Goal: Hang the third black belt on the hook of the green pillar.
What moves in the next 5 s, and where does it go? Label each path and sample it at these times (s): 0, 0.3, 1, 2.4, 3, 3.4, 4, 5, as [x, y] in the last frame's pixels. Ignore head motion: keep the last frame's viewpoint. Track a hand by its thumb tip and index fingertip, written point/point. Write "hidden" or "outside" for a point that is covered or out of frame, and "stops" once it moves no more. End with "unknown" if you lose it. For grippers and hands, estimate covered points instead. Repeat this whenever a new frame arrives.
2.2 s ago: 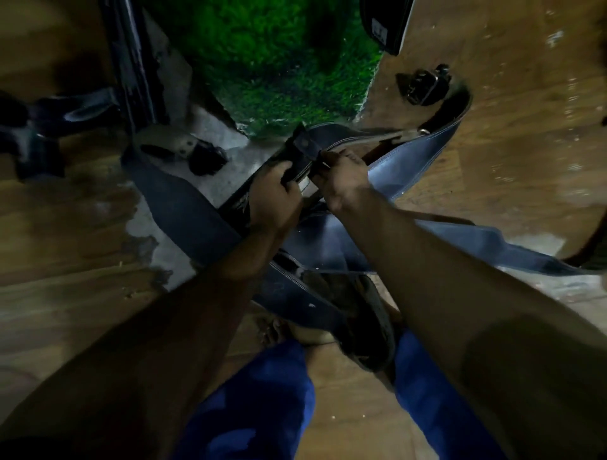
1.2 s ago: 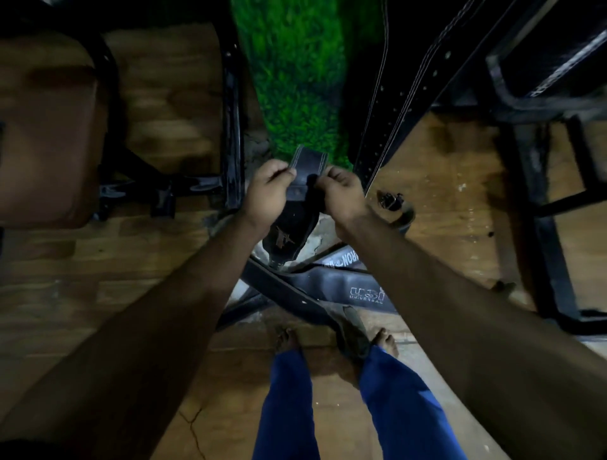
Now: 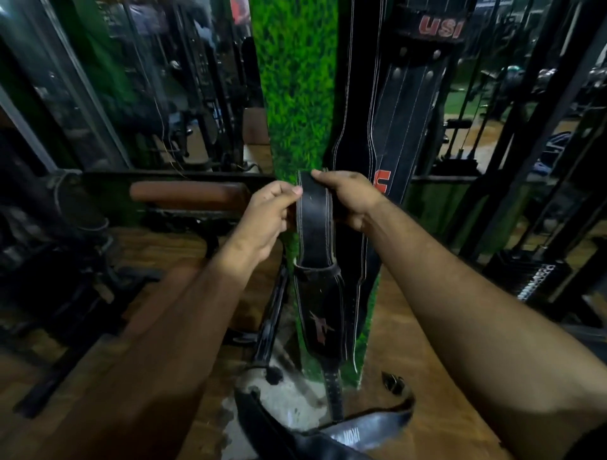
black Tenstar belt with star logo: [320, 302] [306, 296] [287, 246] [318, 237] [309, 243] [299, 252] [288, 257] [306, 259]
left hand: [301, 192]/[300, 200] [304, 171]/[308, 160] [300, 101]/[287, 116] [324, 195]/[321, 195] [306, 66]/[309, 66] [296, 76]/[301, 71] [306, 75]/[305, 89] [312, 110]/[322, 105]
right hand: [309, 175]/[307, 186] [306, 140]/[304, 146] [294, 21]/[288, 30] [341, 6]/[331, 10] [312, 95]/[310, 112] [300, 190]/[304, 196] [294, 177]/[300, 182] [316, 89]/[315, 98]

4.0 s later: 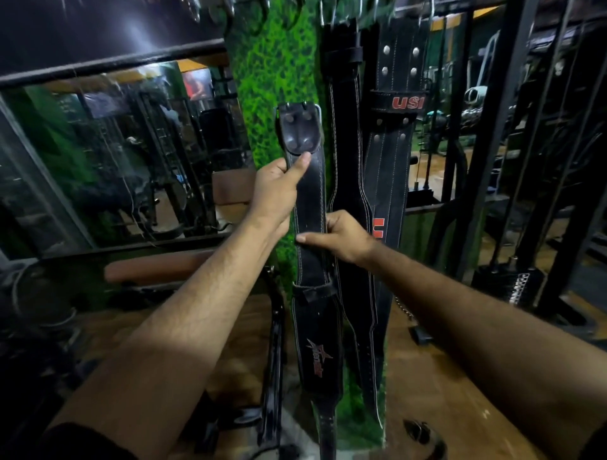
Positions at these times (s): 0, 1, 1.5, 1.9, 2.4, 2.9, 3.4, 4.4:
black Tenstar belt with star logo: [318, 324] [334, 323] [322, 317] [341, 300] [342, 295] [306, 258] [319, 252] [340, 277]
left hand: [309, 155]/[308, 166] [313, 181]/[321, 176] [292, 105]/[294, 136] [292, 107]/[300, 125] [288, 95]/[300, 98] [280, 11]/[290, 20] [285, 30]/[295, 46] [324, 211]/[328, 209]
right hand: [305, 242]/[314, 247] [314, 164]/[314, 171] [316, 150]/[324, 148] [309, 141]/[323, 140] [309, 98]/[320, 109] [307, 12]/[305, 31] [301, 34]/[307, 63] [334, 213]/[334, 204]

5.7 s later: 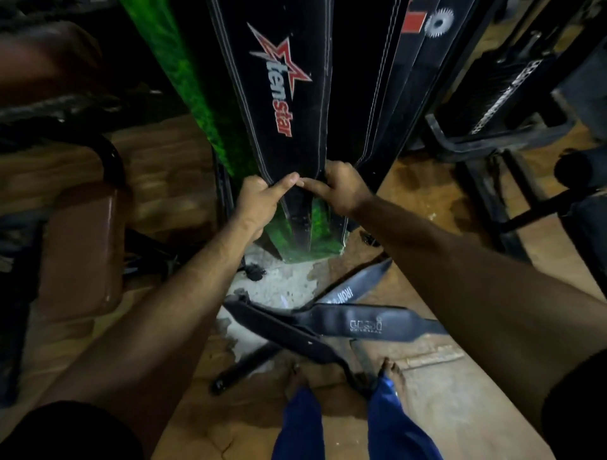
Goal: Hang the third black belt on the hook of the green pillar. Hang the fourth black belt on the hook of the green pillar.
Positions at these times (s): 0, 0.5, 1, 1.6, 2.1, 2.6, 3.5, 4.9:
black Tenstar belt with star logo: [280, 66] [290, 167] hidden hidden hidden hidden hidden hidden
black Iron Blast belt: [337, 297] [337, 297] [337, 297] [337, 297] [349, 296] [337, 300] [369, 291] [426, 433]
left hand: [296, 177]/[299, 187] [302, 209]/[291, 222] [309, 264]/[309, 269] [352, 284]/[355, 285] [359, 283]/[352, 279] [350, 272]/[346, 278] [392, 227]/[386, 244] unknown
right hand: [296, 181]/[302, 181] [302, 214]/[324, 222] [340, 257]/[333, 257] [360, 283]/[358, 286] [361, 287]/[369, 288] [367, 282]/[367, 286] [425, 242]/[417, 246] unknown

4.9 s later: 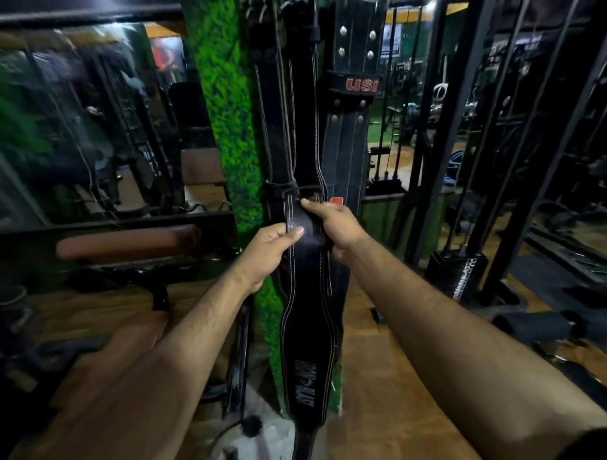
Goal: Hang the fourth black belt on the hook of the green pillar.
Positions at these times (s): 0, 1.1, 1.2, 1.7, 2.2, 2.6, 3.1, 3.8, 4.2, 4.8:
black Iron Blast belt: [308, 351] [291, 294] [292, 300] [283, 297] [304, 282] [306, 302] [279, 312] [252, 280] [255, 292] [256, 302]
left hand: [300, 230]/[312, 233] [297, 197]/[300, 193] [298, 205]/[301, 205] [288, 213]/[289, 217] [309, 206]/[308, 197] [309, 244]/[305, 239] [264, 146]/[274, 140] [228, 112]/[233, 118] [225, 114]/[228, 123] [216, 127]/[220, 134]
right hand: [302, 206]/[298, 214] [294, 75]/[290, 74] [299, 82]/[295, 81] [301, 104]/[297, 103] [303, 96]/[299, 99] [303, 120]/[297, 122] [267, 165]/[262, 167] [250, 220]/[257, 228] [228, 204]/[228, 204] [242, 248]/[240, 245]

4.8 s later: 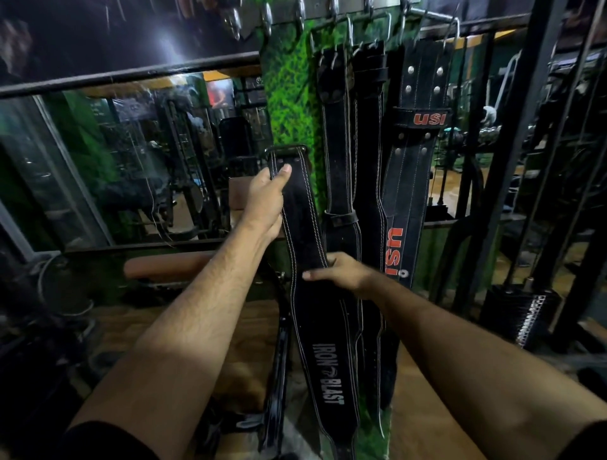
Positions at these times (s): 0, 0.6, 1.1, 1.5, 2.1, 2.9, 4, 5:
black Iron Blast belt: [322, 337] [311, 341] [322, 342] [358, 332] [320, 312] [311, 259] [308, 274] [322, 291]
left hand: [293, 164]/[290, 169] [304, 200]/[304, 206] [286, 149]/[292, 167] [293, 157]/[299, 164] [288, 121]/[298, 129] [282, 32]/[285, 47] [299, 113]/[304, 113] [311, 242]/[311, 239]
right hand: [306, 279]/[304, 276] [309, 170]/[311, 176] [303, 166]/[316, 185] [311, 165]/[322, 179] [304, 132]/[311, 139] [303, 36]/[310, 53] [304, 129]/[317, 140] [318, 243]/[322, 241]

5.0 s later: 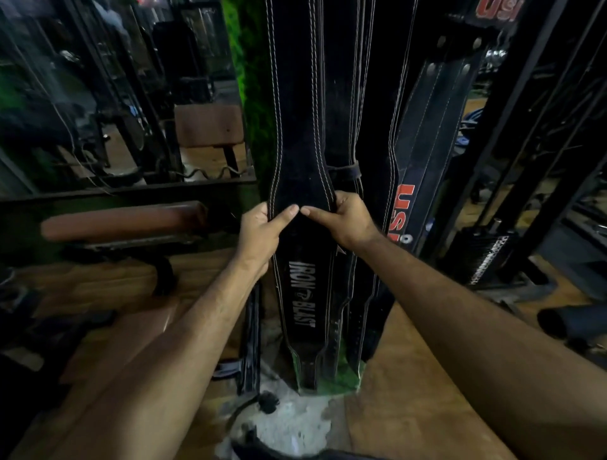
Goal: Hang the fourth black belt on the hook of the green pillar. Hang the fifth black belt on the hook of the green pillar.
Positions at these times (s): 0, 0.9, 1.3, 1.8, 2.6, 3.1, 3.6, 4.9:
black Iron Blast belt: [303, 261] [306, 250] [308, 266] [311, 283] [316, 349] stops
black USI Universal belt: [266, 452] [266, 452] [266, 452] [266, 452] [266, 452] outside outside outside
left hand: [294, 210]/[294, 205] [305, 311]/[309, 308] [309, 330]/[309, 329] [305, 366]/[303, 378] [305, 441]/[310, 448] unknown
right hand: [304, 212]/[308, 207] [307, 313]/[312, 305] [307, 332]/[321, 334] [323, 364]/[330, 376] [324, 449]/[326, 459] outside outside [258, 369]/[266, 369]

